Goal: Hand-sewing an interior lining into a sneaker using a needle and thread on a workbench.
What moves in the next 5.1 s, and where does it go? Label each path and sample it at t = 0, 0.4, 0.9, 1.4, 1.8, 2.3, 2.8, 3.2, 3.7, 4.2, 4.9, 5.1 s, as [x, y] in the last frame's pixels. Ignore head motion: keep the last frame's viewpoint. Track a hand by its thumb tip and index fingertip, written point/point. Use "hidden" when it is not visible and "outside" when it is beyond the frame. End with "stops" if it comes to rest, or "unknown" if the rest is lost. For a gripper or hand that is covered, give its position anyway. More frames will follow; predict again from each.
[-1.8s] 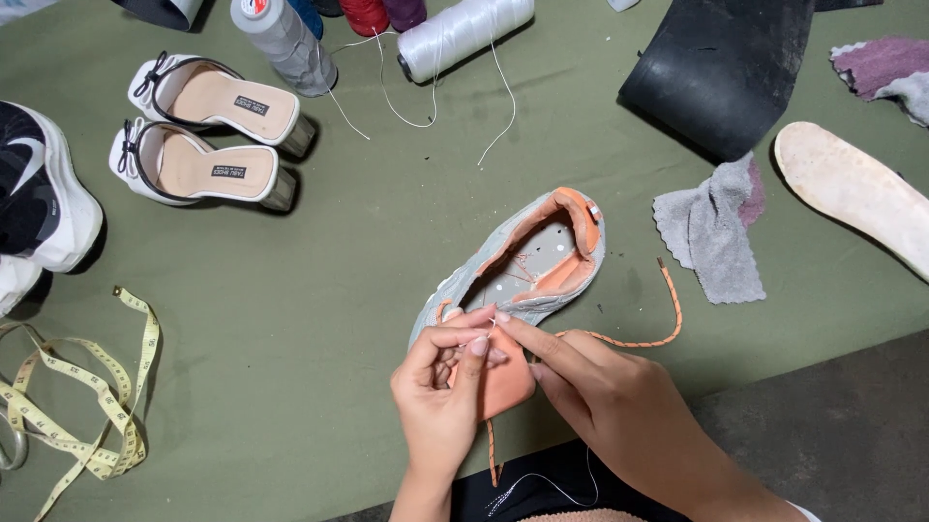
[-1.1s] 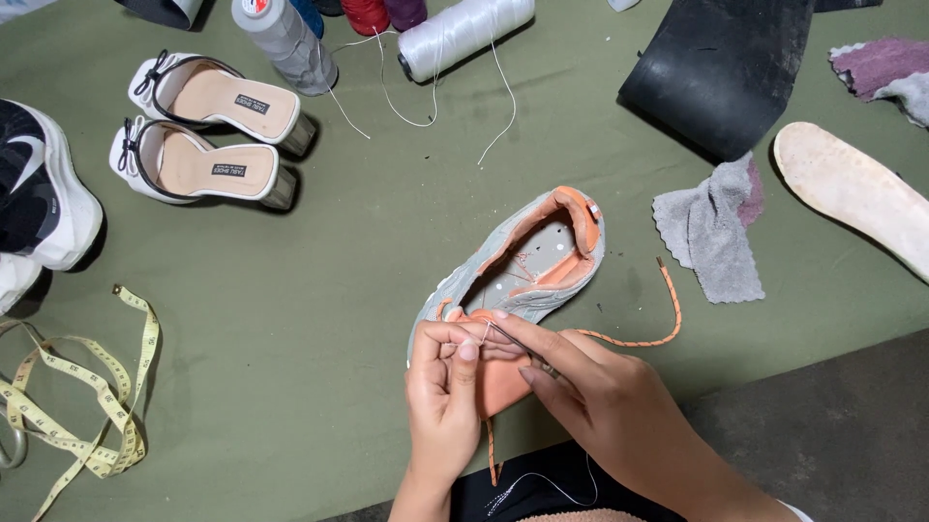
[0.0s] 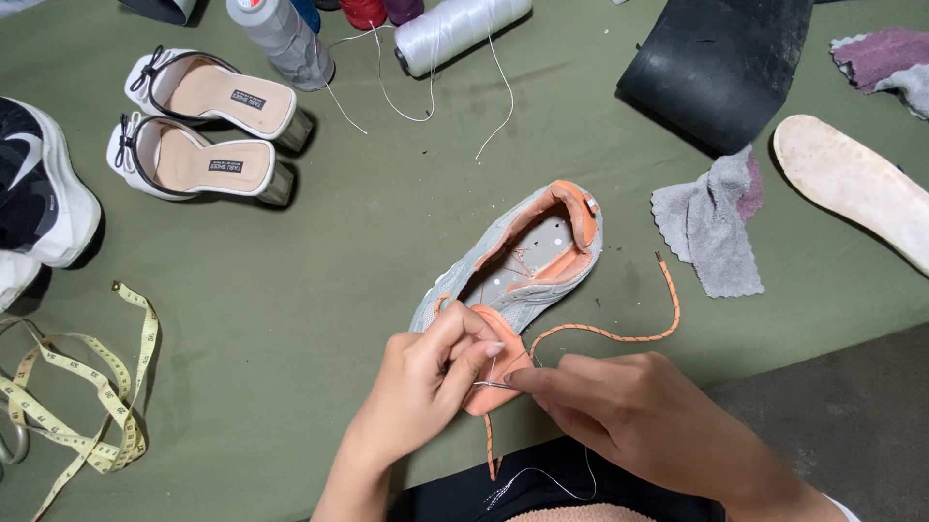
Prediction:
wooden-handled sewing awl needle: [508, 386] [526, 383] [539, 370] [531, 375] [556, 425] [589, 408] [592, 369] [590, 368] [565, 359] [546, 355] stops
length of white thread: [586, 461] [592, 467] [598, 472] [575, 486] [537, 470] [574, 429] [588, 438] [596, 449] [560, 436] [556, 444] [561, 450] [562, 450]
left hand: [483, 345]/[477, 358] [482, 351]/[490, 354] [507, 384]/[495, 379] [480, 375]/[477, 367] [494, 377]/[499, 382] [507, 384]/[509, 393] [502, 363]/[503, 352] [507, 371]/[508, 360] [485, 329]/[495, 336] [480, 332]/[490, 333] [503, 353]/[506, 352] [506, 354]/[508, 352]
right hand: [552, 402]/[506, 381] [555, 401]/[511, 372] [547, 388]/[515, 355] [541, 382]/[496, 346] [536, 395]/[498, 357] [568, 369]/[541, 338] [571, 364]/[539, 337] [545, 370]/[544, 381] [578, 373]/[540, 321] [556, 371]/[529, 309] [568, 373]/[527, 323] [568, 373]/[528, 330]

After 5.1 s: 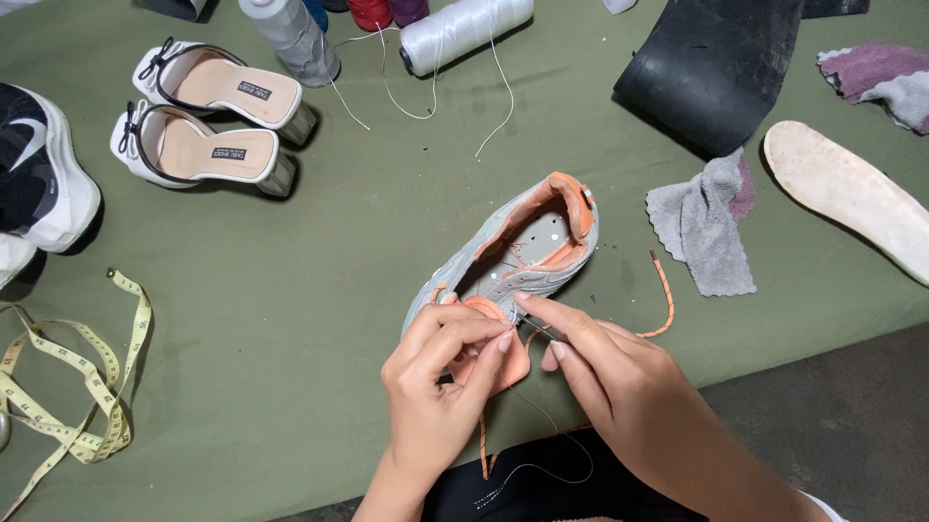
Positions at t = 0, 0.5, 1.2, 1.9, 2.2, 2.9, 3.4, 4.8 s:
grey and orange sneaker: [504, 267] [504, 267] [504, 267] [504, 267] [504, 267] [504, 267] [504, 267] [572, 303]
wooden-handled sewing awl needle: [549, 335] [553, 341] [564, 346] [561, 347] [562, 358] [559, 363] [574, 408] hidden
length of white thread: [556, 429] [554, 425] [554, 421] [555, 416] [556, 420] [556, 425] [555, 460] [577, 427]
left hand: [502, 334]/[504, 332] [501, 332]/[505, 336] [512, 335]/[517, 345] [507, 343]/[512, 344] [508, 350]/[507, 364] [513, 349]/[518, 355] [519, 369]/[537, 365] [549, 335]/[563, 317]
right hand: [563, 354]/[525, 311] [568, 356]/[528, 326] [577, 361]/[536, 338] [576, 357]/[537, 343] [572, 364]/[535, 348] [561, 369]/[526, 340] [559, 371]/[527, 347] [630, 340]/[615, 346]

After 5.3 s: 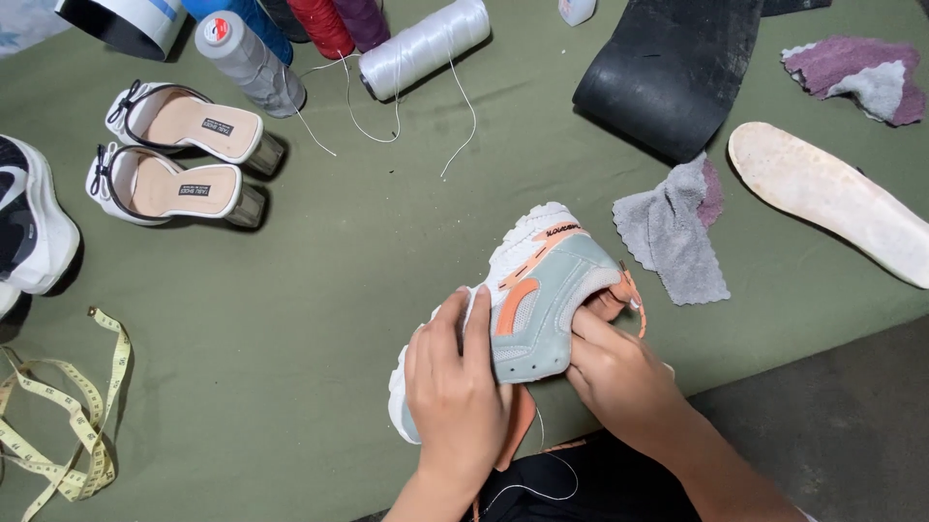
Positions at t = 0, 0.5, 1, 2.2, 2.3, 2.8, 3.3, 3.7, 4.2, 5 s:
grey and orange sneaker: [515, 316] [461, 296] [438, 296] [443, 299] [443, 300] [452, 307] [504, 327] [492, 318] [465, 304] [432, 305]
wooden-handled sewing awl needle: hidden [557, 312] [533, 298] [534, 295] [534, 295] [550, 313] hidden hidden hidden [446, 303]
length of white thread: [543, 447] [540, 442] [519, 443] [521, 440] [521, 440] [523, 447] [536, 444] [533, 440] [517, 464] [497, 451]
left hand: [473, 343]/[478, 297] [414, 277]/[433, 264] [415, 266]/[431, 263] [421, 270]/[437, 258] [420, 271]/[437, 260] [412, 312]/[424, 286] [467, 346]/[479, 328] [459, 332]/[464, 324] [417, 300]/[438, 317] [408, 295]/[407, 279]
right hand: [578, 351]/[577, 368] [504, 306]/[484, 305] [478, 299]/[479, 305] [477, 300]/[466, 281] [481, 299]/[469, 285] [488, 309]/[481, 302] [544, 348]/[558, 372] [534, 342]/[545, 358] [509, 327]/[518, 344] [444, 319]/[442, 287]

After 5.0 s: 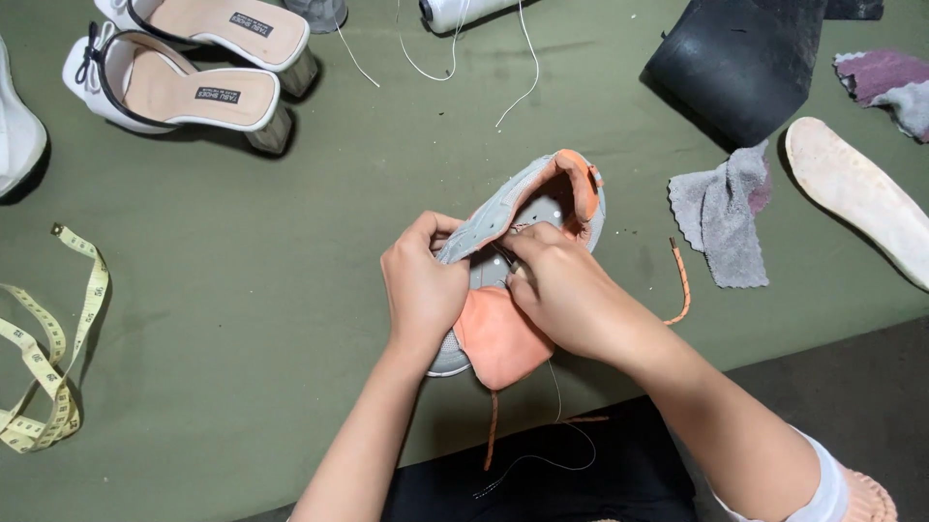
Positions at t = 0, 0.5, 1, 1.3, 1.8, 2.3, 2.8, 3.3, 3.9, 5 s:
grey and orange sneaker: [501, 261] [503, 259] [506, 252] [501, 256] [504, 261] [500, 256] [499, 254] [508, 266] [547, 273] [491, 228]
wooden-handled sewing awl needle: [511, 261] [518, 268] [524, 274] [528, 277] hidden hidden hidden hidden hidden hidden
length of white thread: [560, 418] [559, 411] [577, 430] [574, 431] [573, 435] [567, 434] [570, 432] [564, 431] [558, 418] [553, 416]
left hand: [465, 249]/[467, 232] [455, 249]/[472, 238] [457, 246]/[471, 241] [459, 244]/[465, 238] [458, 245]/[466, 235] [453, 250]/[466, 238] [451, 250]/[464, 238] [450, 267]/[472, 246] [519, 282]/[529, 281] [453, 217]/[451, 206]
right hand: [511, 277]/[503, 244] [513, 267]/[511, 274] [504, 266]/[504, 275] [519, 255]/[498, 257] [534, 263]/[524, 250] [520, 267]/[517, 262] [527, 257]/[523, 267] [514, 263]/[516, 257] [530, 300]/[540, 292] [498, 220]/[504, 235]

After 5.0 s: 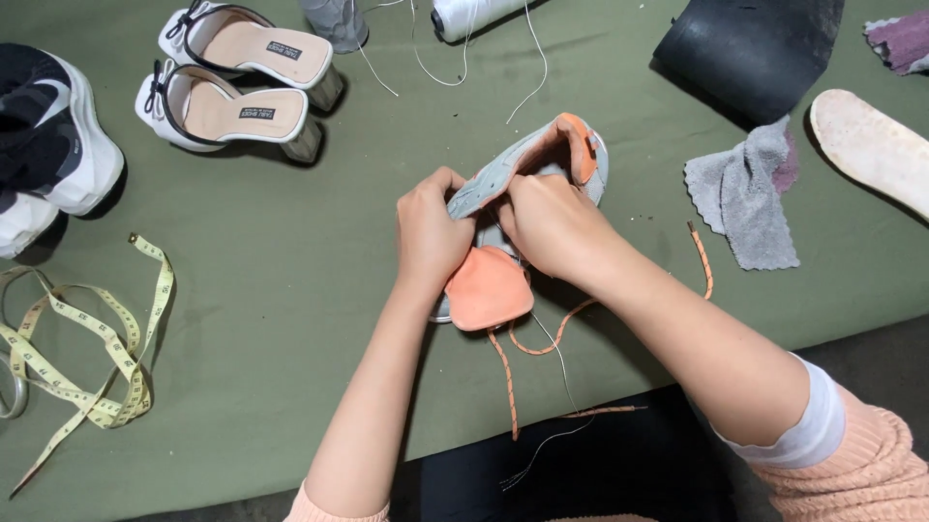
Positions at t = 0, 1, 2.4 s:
grey and orange sneaker: [505, 218] [513, 198] [513, 226]
wooden-handled sewing awl needle: hidden [548, 243] [626, 223]
length of white thread: [569, 394] [573, 403] [580, 363]
left hand: [469, 209]/[468, 200] [448, 204]/[459, 195] [530, 225]/[518, 225]
right hand: [510, 208]/[518, 224] [577, 255]/[556, 239] [616, 230]/[613, 211]

